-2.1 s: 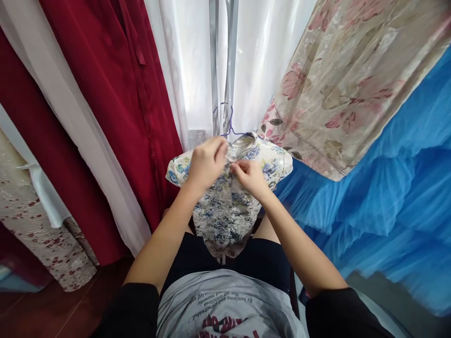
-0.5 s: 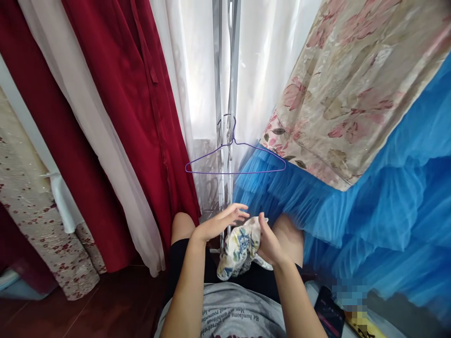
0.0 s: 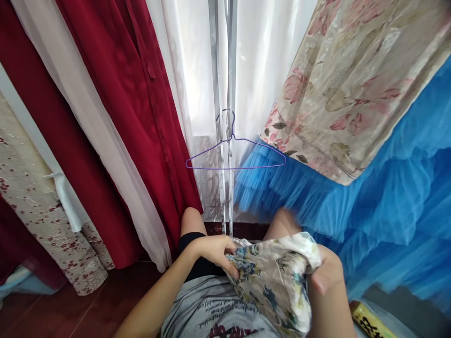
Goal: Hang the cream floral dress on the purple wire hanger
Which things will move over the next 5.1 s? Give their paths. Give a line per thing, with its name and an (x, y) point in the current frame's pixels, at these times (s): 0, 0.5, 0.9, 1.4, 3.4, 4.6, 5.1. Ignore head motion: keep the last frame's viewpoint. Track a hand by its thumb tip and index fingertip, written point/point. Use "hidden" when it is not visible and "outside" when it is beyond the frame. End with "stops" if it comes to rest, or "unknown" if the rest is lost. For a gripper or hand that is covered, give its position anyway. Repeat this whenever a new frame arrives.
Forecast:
cream floral dress: (276, 274) (242, 235) (217, 197) (220, 197) (228, 201) hidden hidden
left hand: (238, 279)/(242, 270) (184, 202)/(189, 197) (177, 174)/(180, 175) (201, 157)/(216, 150) (180, 158)/(180, 164) unknown
right hand: (316, 284)/(281, 270) (263, 220)/(265, 227) (244, 169)/(244, 167) (240, 179)/(243, 182) (279, 157)/(262, 169) (276, 268)/(264, 243) (294, 262)/(286, 259)

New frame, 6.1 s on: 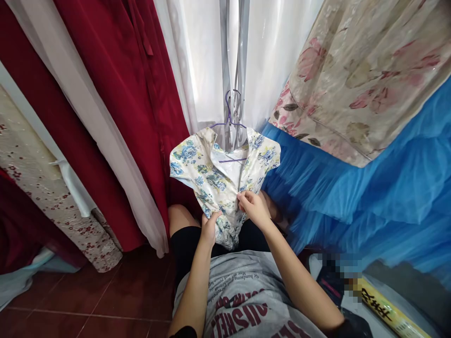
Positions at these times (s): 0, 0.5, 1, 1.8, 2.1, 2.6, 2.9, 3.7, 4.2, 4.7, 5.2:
cream floral dress: (224, 188) (226, 178) (228, 177) (235, 183) (233, 184) (231, 184) (242, 179) (232, 212) (253, 226) (278, 231) (260, 202)
left hand: (220, 210)/(215, 205) (236, 204)/(236, 205) (237, 206)/(238, 209) (229, 139)/(232, 138) (227, 123)/(228, 131) (178, 146)/(180, 145) (190, 165)/(189, 163) (211, 182)/(213, 183) (253, 196)/(257, 189) unknown
right hand: (237, 194)/(242, 203) (231, 201)/(237, 208) (232, 152)/(235, 158) (232, 136)/(237, 146) (234, 149)/(240, 156) (227, 172)/(235, 178) (236, 181)/(242, 188) (244, 197)/(248, 199) (251, 202)/(252, 200) (271, 211)/(281, 212) (293, 161)/(296, 162)

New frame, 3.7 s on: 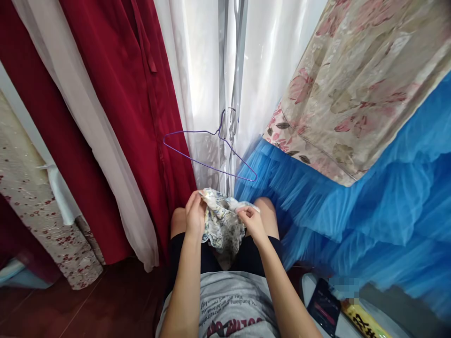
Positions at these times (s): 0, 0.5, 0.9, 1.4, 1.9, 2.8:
cream floral dress: (223, 225) (242, 242) (266, 249) (251, 217) (235, 204) (226, 191)
left hand: (202, 194)/(205, 195) (243, 210)/(248, 203) unknown
right hand: (235, 210)/(239, 213) (241, 216)/(242, 214) (260, 227)/(271, 228) (283, 176)/(287, 177) (244, 148)/(245, 149) (247, 151)/(245, 151)

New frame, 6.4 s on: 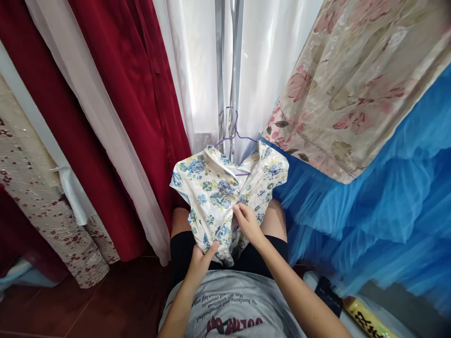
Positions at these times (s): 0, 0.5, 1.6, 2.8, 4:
cream floral dress: (227, 199) (227, 201) (229, 191) (234, 199) (246, 235)
left hand: (218, 242)/(215, 230) (220, 243)/(217, 232) (238, 221)/(241, 221) (215, 140)/(216, 141) (250, 207)/(253, 209)
right hand: (234, 207)/(237, 219) (237, 200)/(238, 210) (246, 193)/(246, 199) (236, 172)/(237, 178) (229, 238)/(228, 223)

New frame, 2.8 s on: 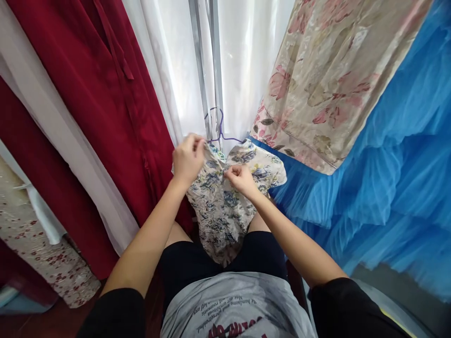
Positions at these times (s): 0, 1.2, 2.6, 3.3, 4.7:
cream floral dress: (225, 199) (239, 234) (214, 199) (214, 199) (223, 193)
left hand: (201, 142)/(202, 143) (240, 206)/(243, 208) (178, 172)/(180, 168) (195, 160)/(196, 153) (167, 159)/(169, 159)
right hand: (226, 172)/(227, 178) (222, 239)/(221, 224) (241, 174)/(236, 171) (238, 179)/(235, 177) (281, 148)/(261, 161)

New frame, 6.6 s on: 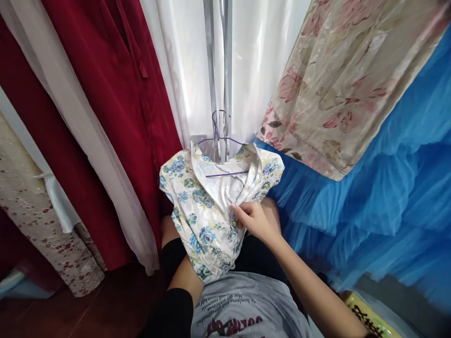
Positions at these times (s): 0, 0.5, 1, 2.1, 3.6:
cream floral dress: (215, 207) (210, 202) (218, 197) (222, 198) (238, 227)
purple wire hanger: (211, 148) (218, 158) stops
right hand: (229, 208)/(239, 224) (220, 220)/(225, 231) (222, 223)/(227, 235) (225, 155)/(225, 166) (236, 219)/(234, 218)

